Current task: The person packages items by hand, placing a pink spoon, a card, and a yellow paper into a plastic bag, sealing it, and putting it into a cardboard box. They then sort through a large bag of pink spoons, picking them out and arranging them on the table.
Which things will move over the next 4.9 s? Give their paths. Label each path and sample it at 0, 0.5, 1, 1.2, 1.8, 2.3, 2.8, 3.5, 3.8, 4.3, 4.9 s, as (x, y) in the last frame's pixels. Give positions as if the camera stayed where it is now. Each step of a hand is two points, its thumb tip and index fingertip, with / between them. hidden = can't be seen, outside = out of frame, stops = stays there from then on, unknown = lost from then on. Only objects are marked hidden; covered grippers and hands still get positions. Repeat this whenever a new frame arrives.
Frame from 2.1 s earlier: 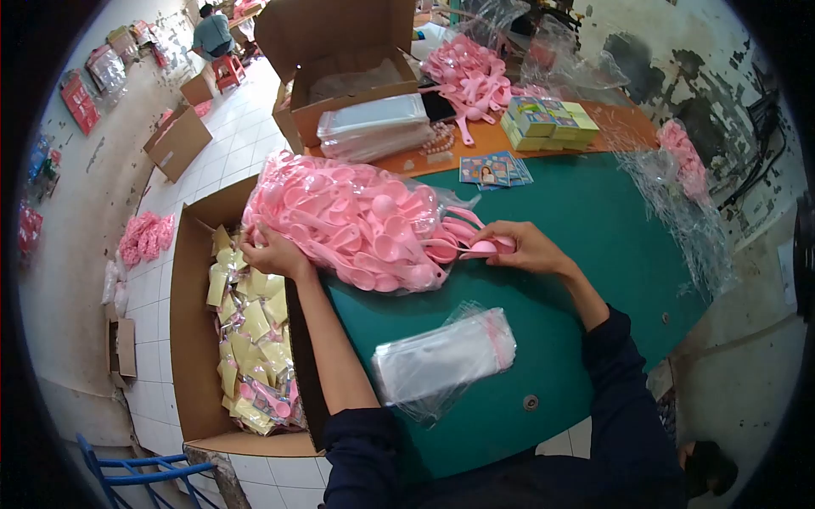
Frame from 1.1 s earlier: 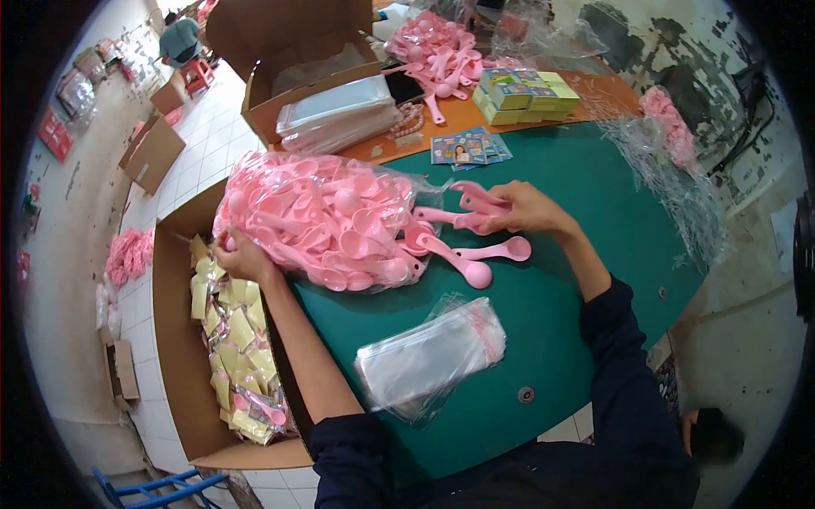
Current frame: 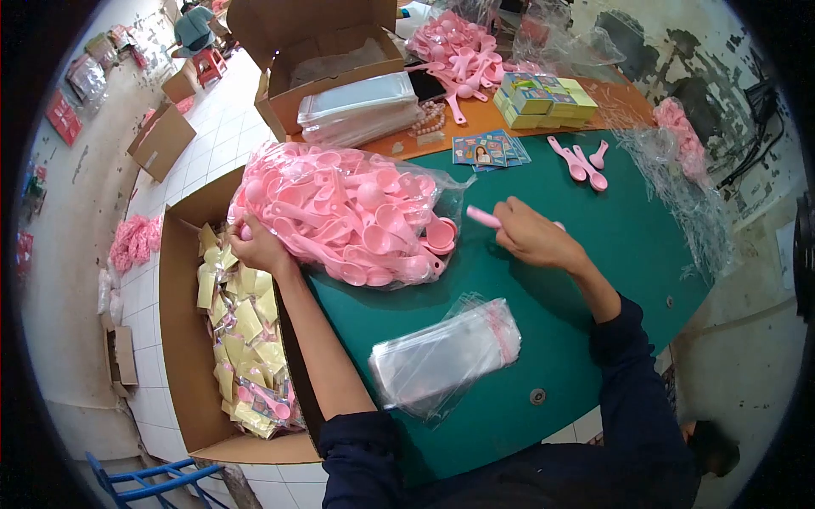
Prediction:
bunch of pink spoons: (497, 221) (469, 213) (592, 143) (571, 138) stops
pink plastic spoon: hidden (456, 239) (418, 311) (418, 311) (418, 311) (418, 311) (418, 311) (418, 311) (418, 311) (418, 311) (477, 246)
bunch of pink spoons: hidden hidden hidden hidden hidden hidden hidden (451, 210) (498, 234) (510, 238) (516, 231)
right hand: (493, 232)/(498, 222) (477, 219)/(477, 206) (597, 138)/(601, 134) (571, 135)/(578, 124) (432, 225)/(426, 200) (426, 228)/(427, 210) (426, 238)/(416, 211) (465, 222)/(452, 205) (521, 241)/(507, 226) (479, 293)/(468, 280) (490, 258)/(488, 236)

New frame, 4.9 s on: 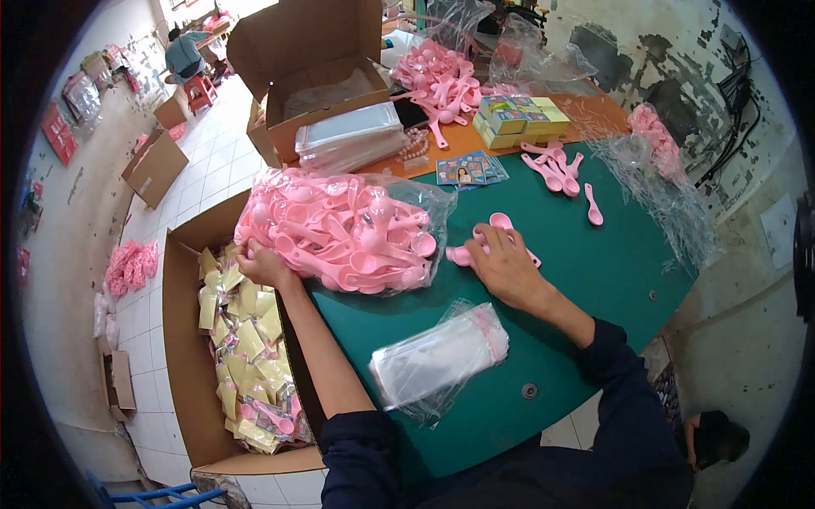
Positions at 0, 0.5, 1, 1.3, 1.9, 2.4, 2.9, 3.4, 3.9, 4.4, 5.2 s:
bunch of pink spoons: (494, 239) (551, 171) (551, 171) (551, 171) (551, 171) hidden hidden hidden hidden hidden hidden
bunch of pink spoons: hidden hidden (413, 226) (476, 249) (508, 242) (565, 161) (545, 164) (545, 164) (545, 164) hidden hidden
bunch of pink spoons: hidden hidden hidden hidden hidden hidden (405, 240) (454, 242) (490, 232) (554, 177) (554, 177)
right hand: (474, 266)/(471, 247) (493, 232)/(476, 208) (429, 243)/(424, 225) (488, 251)/(479, 250) (518, 244)/(511, 243) (565, 160)/(573, 151) (415, 261)/(395, 238) (481, 256)/(465, 243) (487, 251)/(476, 221) (452, 247)/(436, 228) (482, 262)/(481, 253)

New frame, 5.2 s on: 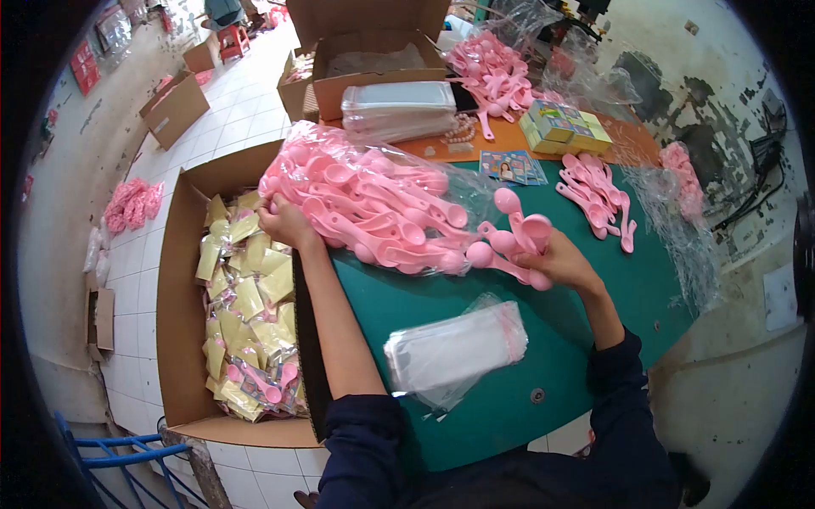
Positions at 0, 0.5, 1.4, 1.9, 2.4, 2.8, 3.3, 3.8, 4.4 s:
bunch of pink spoons: (522, 233) (562, 240) (595, 185) (595, 185) (595, 185) hidden hidden hidden hidden
bunch of pink spoons: (494, 258) (494, 258) (494, 258) (494, 258) (509, 257) (593, 174) (595, 182) (595, 182) hidden
bunch of pink spoons: hidden hidden hidden hidden hidden hidden hidden (452, 207) (550, 229)
right hand: (517, 260)/(516, 251) (548, 257)/(540, 243) (499, 277)/(502, 237) (464, 237)/(455, 205) (519, 283)/(527, 235) (598, 187)/(599, 158) (413, 231)/(410, 184) (455, 222)/(453, 202) (563, 237)/(552, 235)

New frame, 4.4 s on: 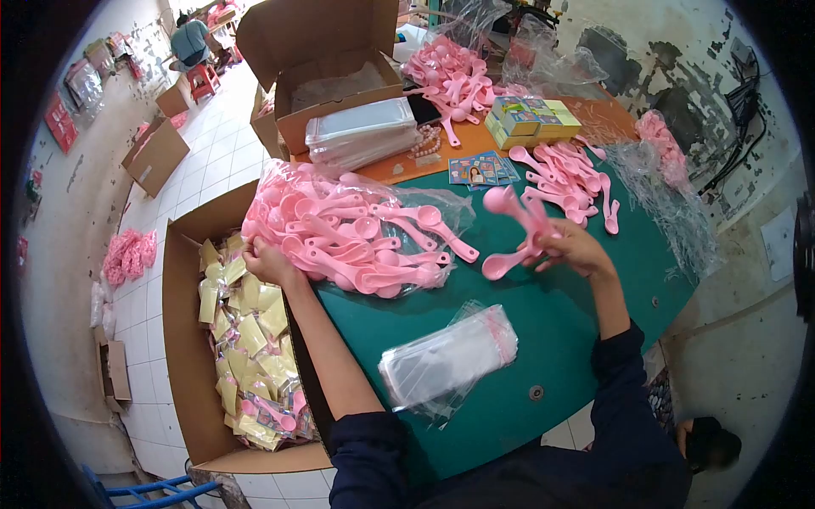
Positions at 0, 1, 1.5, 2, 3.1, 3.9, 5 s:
bunch of pink spoons: (522, 229) (557, 176) hidden hidden hidden hidden hidden
bunch of pink spoons: hidden (410, 227) (457, 240) (557, 175) hidden hidden hidden
bunch of pink spoons: hidden hidden (402, 274) (402, 274) (477, 239) (557, 171) hidden
right hand: (537, 234)/(528, 233) (415, 235)/(407, 199) (473, 252)/(469, 241) (489, 238)/(473, 225) (482, 263)/(468, 257) (506, 222)/(488, 208) (486, 266)/(474, 247)

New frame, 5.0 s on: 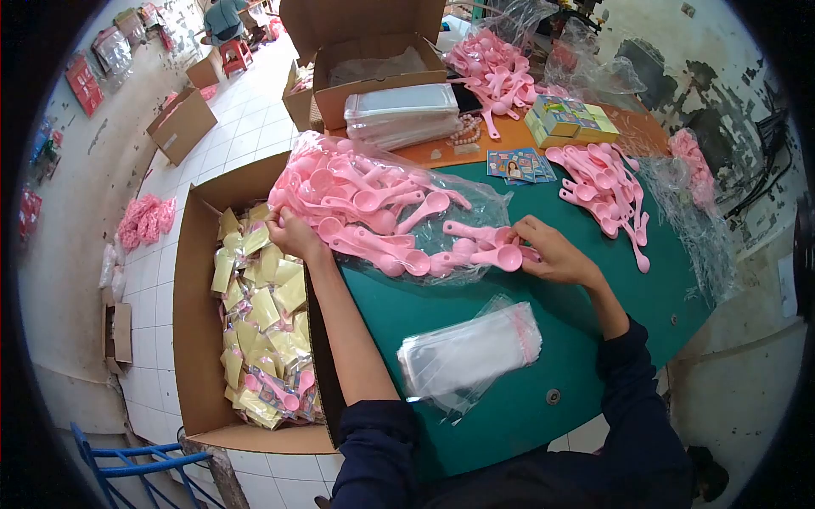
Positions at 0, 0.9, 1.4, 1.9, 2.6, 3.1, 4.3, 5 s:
large clear bag of pink spoons: (379, 209) (380, 211) (381, 209) (380, 209) (381, 210) (362, 209) (384, 213) (383, 211)
bunch of pink spoons: (486, 247) (603, 179) hidden hidden hidden hidden hidden hidden
bunch of pink spoons: hidden (507, 255) (583, 210) (513, 246) (596, 172) hidden hidden hidden
bunch of pink spoons: hidden hidden hidden hidden (382, 250) (378, 251) (595, 180) (606, 174)
right hand: (520, 261)/(510, 240) (533, 272)/(517, 245) (581, 232)/(574, 195) (531, 266)/(521, 231) (556, 214)/(541, 190) (391, 276)/(393, 256) (604, 204)/(598, 193) (543, 147)/(539, 138)

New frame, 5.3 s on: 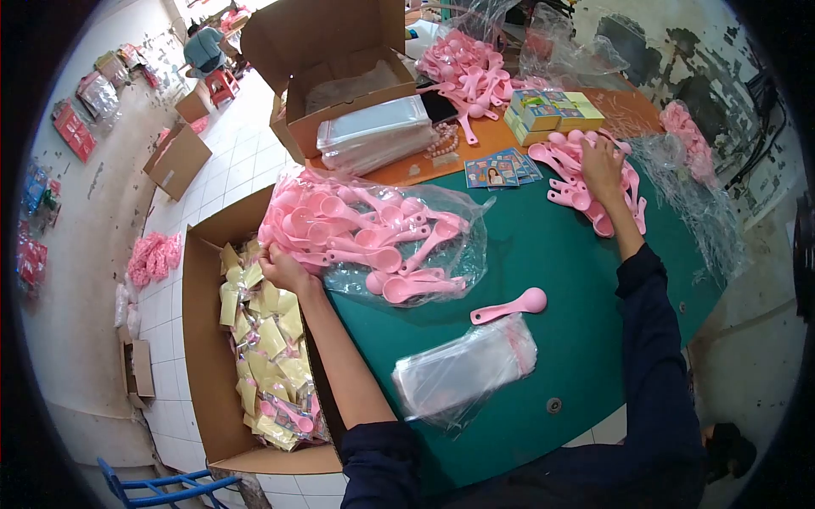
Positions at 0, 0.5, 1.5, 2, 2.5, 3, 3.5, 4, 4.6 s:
pink plastic spoon: (511, 307) (511, 307) (500, 305) (593, 178) hidden hidden hidden hidden hidden
bunch of pink spoons: (415, 285) (415, 285) (498, 318) (593, 174) (585, 180) (585, 180) hidden hidden hidden
bunch of pink spoons: hidden hidden hidden hidden (393, 239) (419, 247) (615, 165) (584, 178) (584, 178)
right hand: (587, 151)/(586, 139) (462, 275)/(436, 258) (530, 318)/(525, 306) (607, 199)/(602, 185) (417, 255)/(398, 228) (447, 253)/(433, 238) (613, 176)/(606, 173) (538, 233)/(522, 224) (395, 282)/(393, 243)

